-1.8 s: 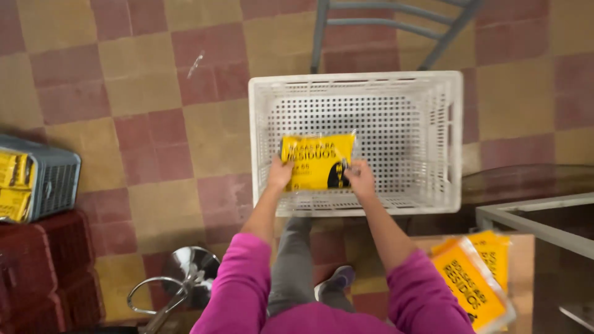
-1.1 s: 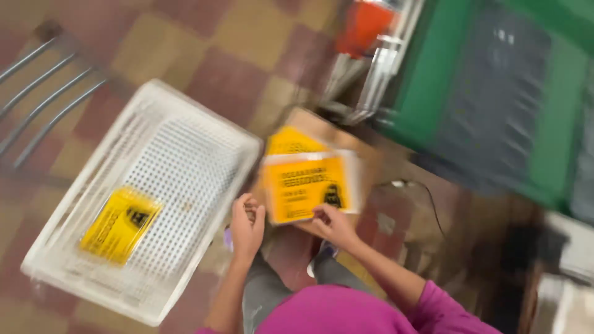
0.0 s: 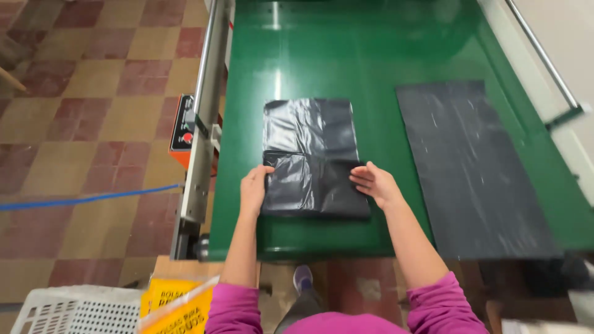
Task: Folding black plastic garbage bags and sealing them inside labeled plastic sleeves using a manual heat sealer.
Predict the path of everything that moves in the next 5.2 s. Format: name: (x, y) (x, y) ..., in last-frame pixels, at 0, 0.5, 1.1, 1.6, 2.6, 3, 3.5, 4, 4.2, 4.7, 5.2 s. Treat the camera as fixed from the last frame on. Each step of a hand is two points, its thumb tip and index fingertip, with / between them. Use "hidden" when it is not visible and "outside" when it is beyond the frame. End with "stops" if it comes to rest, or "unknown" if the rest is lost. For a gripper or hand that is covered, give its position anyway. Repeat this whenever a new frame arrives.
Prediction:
black garbage bag stack: (313, 158) (314, 152) (312, 168) (318, 171) (333, 189) stops
black garbage bag stack: (471, 169) (471, 169) (471, 169) (471, 169) (471, 169) (456, 169) (447, 166) (428, 181) (433, 180) (451, 188) (443, 194)
left hand: (262, 169)/(271, 173) (272, 162)/(263, 156) (257, 162)/(254, 154) (318, 172)/(312, 148) (319, 176)/(312, 168) (440, 250)/(466, 227) (438, 168)/(432, 174) (417, 156)/(410, 158) (420, 154)/(411, 155) (411, 154)/(408, 151) (457, 193)/(444, 162)
right hand: (368, 163)/(357, 169) (337, 116)/(344, 99) (358, 171)/(352, 156) (296, 168)/(310, 142) (372, 231)/(371, 218) (516, 254)/(516, 219) (537, 169)/(533, 162) (464, 118)/(467, 106) (477, 115)/(479, 107) (524, 196)/(525, 180) (466, 177)/(483, 153)

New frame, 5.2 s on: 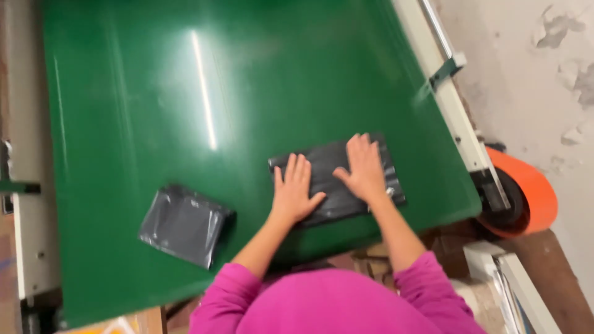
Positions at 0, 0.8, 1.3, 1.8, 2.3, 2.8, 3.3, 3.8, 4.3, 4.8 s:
black garbage bag stack: (336, 180) (362, 187) (337, 191) (365, 173) (351, 193) (365, 239) (335, 228) (304, 245) (313, 258) hidden
yellow labeled plastic sleeve: hidden hidden outside outside outside (222, 193) (256, 169) (275, 170) (294, 208) (317, 178)
left hand: (323, 198)/(307, 164) (333, 164)/(319, 165) (298, 246)/(291, 236) outside outside (271, 206)/(267, 205) (301, 195)/(293, 188) (286, 216)/(277, 209) (270, 255)/(266, 253) (181, 217)/(167, 210)
right hand: (333, 175)/(350, 142) (388, 210)/(382, 207) (350, 188)/(354, 180) (360, 195)/(371, 188) (345, 206)/(352, 202) (377, 240)/(374, 227) (349, 234)/(349, 225) (319, 214)/(321, 210) (337, 230)/(344, 239) (365, 190)/(372, 192)

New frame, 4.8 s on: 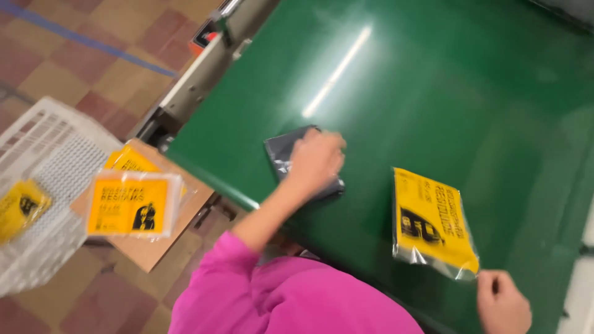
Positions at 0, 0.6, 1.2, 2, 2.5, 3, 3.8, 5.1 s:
black garbage bag stack: (303, 165) (327, 181) (340, 193) (336, 240) (310, 222) (302, 214) hidden hidden
yellow labeled plastic sleeve: (433, 223) (411, 225) (411, 225) (411, 225) (411, 225) (411, 225) (411, 225) (423, 239)
yellow labeled plastic sleeve: (133, 204) (133, 204) (129, 205) (302, 134) (321, 138) (318, 143) (424, 177) (438, 229)
left hand: (342, 158)/(340, 145) (206, 183)/(203, 184) (155, 205)/(157, 208) (319, 177)/(316, 173) (332, 187)/(330, 176) (285, 174)/(280, 169) (372, 180)/(371, 175) (423, 253)/(443, 222)
right hand: (481, 272)/(481, 278) (322, 176)/(335, 174) (337, 193)/(346, 195) (357, 245)/(365, 233) (329, 220)/(335, 215) (345, 182)/(343, 187) (467, 209)/(460, 217) (463, 274)/(475, 268)

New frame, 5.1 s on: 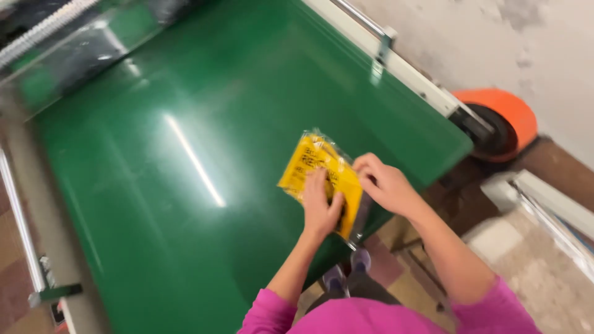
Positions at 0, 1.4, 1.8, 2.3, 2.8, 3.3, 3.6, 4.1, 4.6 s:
yellow labeled plastic sleeve: (332, 190) (562, 321) (565, 319) (572, 318) outside outside stops
yellow labeled plastic sleeve: (321, 181) (534, 270) (526, 257) (517, 253) (527, 255) (537, 251) stops
white heat sealer with lever: (548, 213) (548, 213) (548, 213) (548, 213) (548, 213) outside (577, 253) (585, 253) (589, 254)
left hand: (342, 196)/(322, 170) (548, 230)/(534, 228) (545, 218)/(531, 213) (538, 211)/(523, 206) (545, 214)/(527, 206) (575, 269)/(559, 230) (569, 268)/(554, 229) (563, 269)/(547, 229) (550, 274)/(533, 232)
right hand: (361, 180)/(359, 168) outside outside outside outside outside outside outside outside

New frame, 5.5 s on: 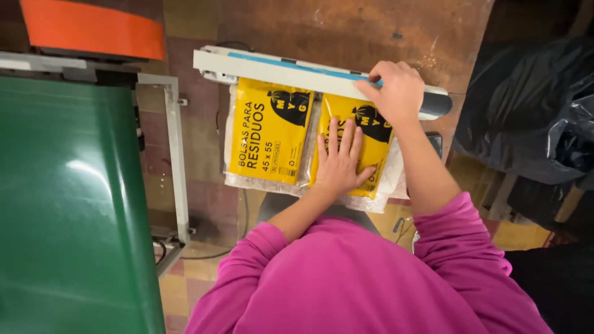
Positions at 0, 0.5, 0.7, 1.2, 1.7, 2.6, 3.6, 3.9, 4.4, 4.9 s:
yellow labeled plastic sleeve: (353, 148) (353, 148) (353, 148) (353, 148) (358, 135) outside outside outside outside hidden
yellow labeled plastic sleeve: (271, 131) (271, 131) (271, 131) (278, 130) (287, 126) (186, 326) outside outside stops
white heat sealer with lever: (321, 81) (322, 81) (324, 82) (328, 86) (334, 64) stops
left hand: (372, 168)/(356, 126) (353, 193)/(347, 155) (317, 169)/(306, 145) (275, 133)/(235, 120) (274, 139)/(252, 136) outside outside outside outside outside
right hand: (357, 84)/(374, 82) (357, 83)/(373, 83) (358, 85)/(374, 85) (365, 86)/(376, 84) (382, 128)/(397, 119) outside outside outside (227, 319)/(229, 313) outside

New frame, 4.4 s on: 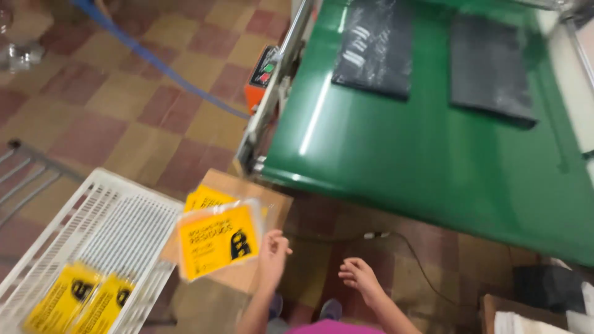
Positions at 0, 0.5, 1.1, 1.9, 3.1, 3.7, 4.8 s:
black garbage bag stack: (374, 46) (374, 46) (384, 99) (373, 98) (381, 110) (386, 119) (420, 137)
black garbage bag stack: (490, 68) (490, 68) (490, 68) (490, 68) (490, 68) (490, 68) outside
left hand: (282, 238)/(278, 231) (344, 203)/(347, 174) (337, 111)/(333, 106) (332, 102)/(324, 106) (367, 122)/(368, 104) (347, 156)/(342, 153) (485, 215)/(506, 209)
right hand: (346, 260)/(343, 259) (393, 220)/(411, 194) (410, 134)/(412, 133) (394, 96)/(402, 86) (357, 114)/(368, 97) (356, 159)/(358, 144) (481, 259)/(478, 252)

